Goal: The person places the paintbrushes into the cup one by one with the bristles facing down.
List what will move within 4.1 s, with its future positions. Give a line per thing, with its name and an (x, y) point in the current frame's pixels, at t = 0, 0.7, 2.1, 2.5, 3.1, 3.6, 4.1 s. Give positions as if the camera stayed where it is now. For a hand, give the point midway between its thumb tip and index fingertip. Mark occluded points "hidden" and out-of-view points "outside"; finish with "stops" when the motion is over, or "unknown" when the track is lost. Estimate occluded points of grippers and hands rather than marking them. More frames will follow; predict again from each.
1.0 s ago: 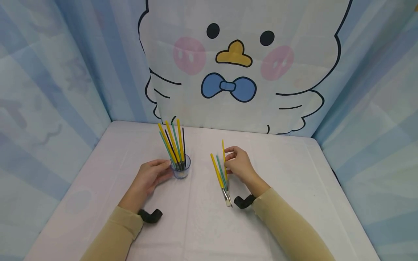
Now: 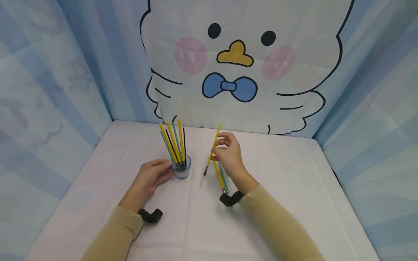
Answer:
thin yellow paintbrush: (213, 149) (203, 142) (188, 148) stops
right hand: (215, 142) (206, 136) (192, 142) (196, 145) (206, 150) (215, 154) (222, 159)

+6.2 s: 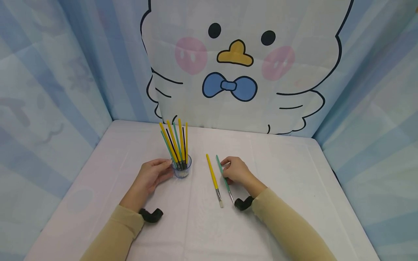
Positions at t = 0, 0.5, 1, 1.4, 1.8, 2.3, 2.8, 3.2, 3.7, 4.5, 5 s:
teal paintbrush: (225, 180) (222, 177) (213, 163) (208, 150) (205, 141) (198, 147) (192, 148) stops
right hand: (223, 169) (219, 164) (215, 151) (213, 140) (211, 134) (204, 137) (195, 141) (198, 146) (207, 151) (213, 163) (212, 168)

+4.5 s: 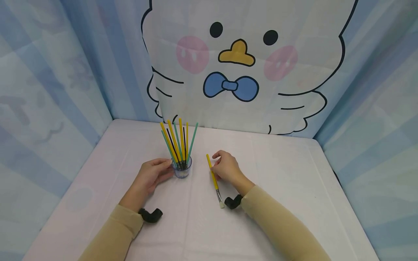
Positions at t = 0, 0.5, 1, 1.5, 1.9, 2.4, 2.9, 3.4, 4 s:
thick yellow paintbrush: (215, 181) (215, 181) (215, 181) (215, 178) (213, 172) (211, 161) (206, 148) (202, 145) (198, 148)
right hand: (213, 164) (212, 169) (212, 169) (212, 165) (211, 157) (213, 146) (212, 136) (209, 135) (202, 140)

